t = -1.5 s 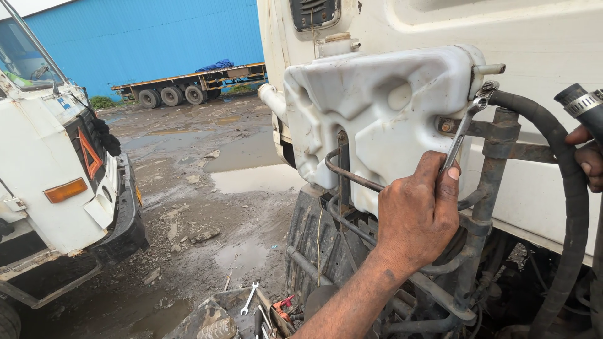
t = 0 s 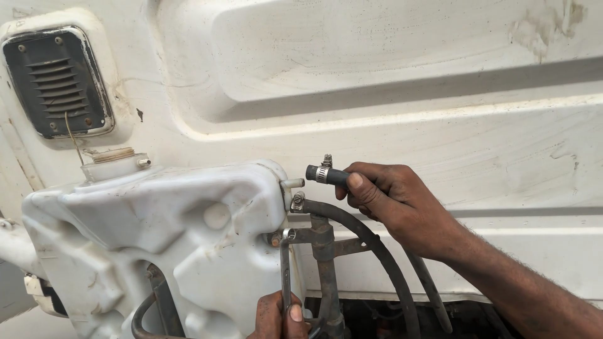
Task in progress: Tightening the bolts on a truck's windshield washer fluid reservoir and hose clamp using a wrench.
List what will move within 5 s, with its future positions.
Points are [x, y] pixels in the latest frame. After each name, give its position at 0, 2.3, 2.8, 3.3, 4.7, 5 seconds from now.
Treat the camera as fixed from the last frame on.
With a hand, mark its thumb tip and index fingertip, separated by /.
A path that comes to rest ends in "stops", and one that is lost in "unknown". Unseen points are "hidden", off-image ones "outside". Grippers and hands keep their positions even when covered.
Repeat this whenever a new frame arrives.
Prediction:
silver ring wrench: [286, 297] hidden [288, 309] [292, 317] [299, 305] [265, 276]
black rubber hose: [377, 196] [360, 200] [353, 186] [350, 189] [342, 202] [361, 208]
metal hose clamp: [323, 172] [307, 182] [305, 176] [301, 180] [291, 180] [300, 180]
right hand: [352, 181]/[348, 209] [330, 198]/[338, 210] [328, 194]/[337, 201] [325, 194]/[335, 200] [285, 181]/[301, 195] [303, 182]/[307, 170]

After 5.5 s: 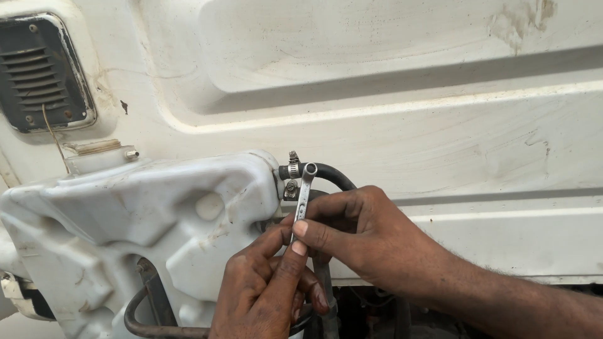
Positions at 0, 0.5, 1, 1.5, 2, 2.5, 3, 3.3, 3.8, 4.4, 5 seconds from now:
silver ring wrench: [298, 226] [282, 203] [309, 215] [442, 109] [397, 145] [394, 149] [393, 144] [396, 156] [387, 188] [394, 171] [386, 120]
metal hose clamp: [294, 168] [294, 168] [294, 168] [298, 177] [306, 174] [307, 174] [306, 173] [304, 174] [300, 178] [303, 176] [304, 176]
left hand: [295, 235]/[312, 237] [263, 235]/[266, 232] [310, 225]/[305, 203] [292, 153]/[300, 147] [299, 158]/[302, 154] [303, 152]/[299, 152] [302, 153]/[300, 154] [304, 151]/[294, 156] [305, 154]/[297, 161] [305, 153]/[294, 159] [305, 155]/[298, 153]
right hand: [302, 235]/[297, 246] [331, 214]/[330, 196] [350, 207]/[355, 195] [380, 141]/[362, 143] [384, 143]/[356, 148] [378, 150]/[352, 153] [377, 149]/[347, 149] [363, 165]/[343, 159] [346, 190]/[335, 169] [368, 171]/[348, 163] [377, 120]/[346, 136]

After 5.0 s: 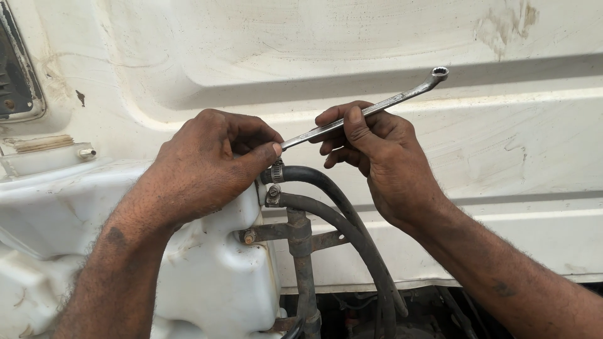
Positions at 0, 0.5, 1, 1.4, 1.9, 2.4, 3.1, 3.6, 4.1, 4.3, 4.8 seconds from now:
silver ring wrench: [363, 113] [375, 142] [361, 192] [332, 212] [354, 185] [364, 116] [370, 140] [370, 136] [357, 170] [349, 109] [355, 170]
right hand: [354, 112]/[321, 130] [343, 147]/[328, 147] [320, 188]/[315, 170] [293, 202]/[291, 175] [307, 183]/[299, 167] [355, 117]/[327, 128] [342, 141]/[319, 147] [342, 138]/[322, 143] [315, 164]/[305, 162] [349, 97]/[320, 119] [314, 164]/[306, 160]

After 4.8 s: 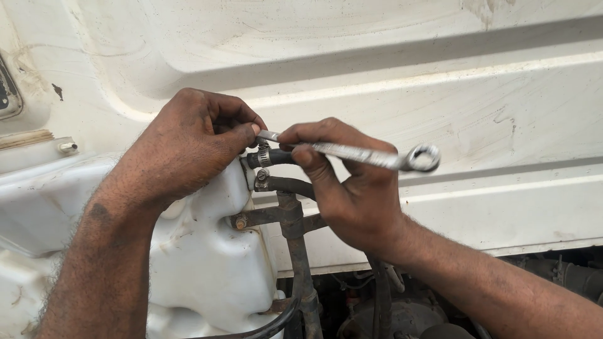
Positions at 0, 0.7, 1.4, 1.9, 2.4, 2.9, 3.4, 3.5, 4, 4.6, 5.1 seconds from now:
silver ring wrench: [341, 151] [361, 101] [331, 166] [348, 90] [338, 166] [352, 134] [353, 113] [354, 120] [353, 145] stops
right hand: [297, 147]/[289, 143] [332, 108]/[306, 116] [284, 167]/[280, 153] [340, 89]/[305, 109] [299, 166]/[290, 154] [315, 137]/[295, 135] [336, 117]/[306, 127] [331, 120]/[305, 127] [309, 149]/[294, 143] [322, 143]/[303, 137] [313, 149]/[297, 143]

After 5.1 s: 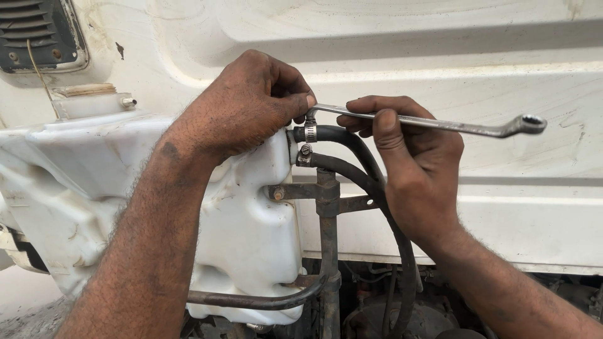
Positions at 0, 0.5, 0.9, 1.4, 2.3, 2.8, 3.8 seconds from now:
silver ring wrench: [420, 122] [421, 96] [425, 117] [440, 119] [393, 143] [395, 133] [391, 147]
black rubber hose: [364, 153] [364, 153] [364, 153] [364, 153] [364, 146] [360, 152] [361, 141]
left hand: [310, 102]/[305, 106] [312, 101]/[306, 103] [309, 97]/[307, 102] [329, 145]/[318, 115] [325, 114]/[320, 117] [323, 139]/[315, 127] [315, 127]/[313, 120]
right hand: [375, 121]/[354, 116] [405, 91]/[362, 103] [385, 114]/[365, 107] [412, 113]/[384, 107] [364, 137]/[345, 129] [353, 138]/[339, 138] [361, 145]/[351, 133]

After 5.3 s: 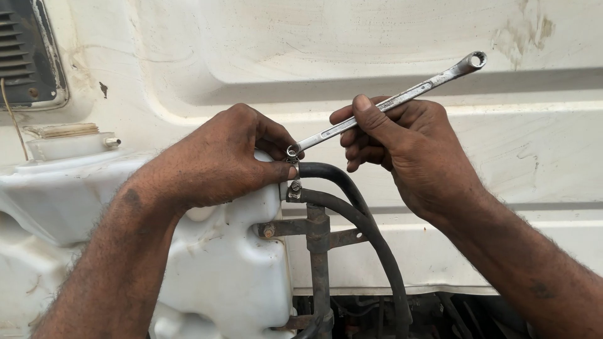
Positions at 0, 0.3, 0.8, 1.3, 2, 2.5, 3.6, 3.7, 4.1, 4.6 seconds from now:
silver ring wrench: [386, 105] [380, 103] [368, 98] [384, 130] [381, 144] [373, 207] [373, 135] [377, 125] [362, 94] [378, 203]
right hand: [363, 104]/[341, 126] [356, 103]/[337, 124] [347, 103]/[346, 128] [383, 124]/[368, 127] [368, 145]/[370, 135] [317, 162]/[324, 177] [318, 145]/[319, 143] [311, 147]/[314, 148] [306, 139]/[310, 133] [305, 160]/[315, 178]

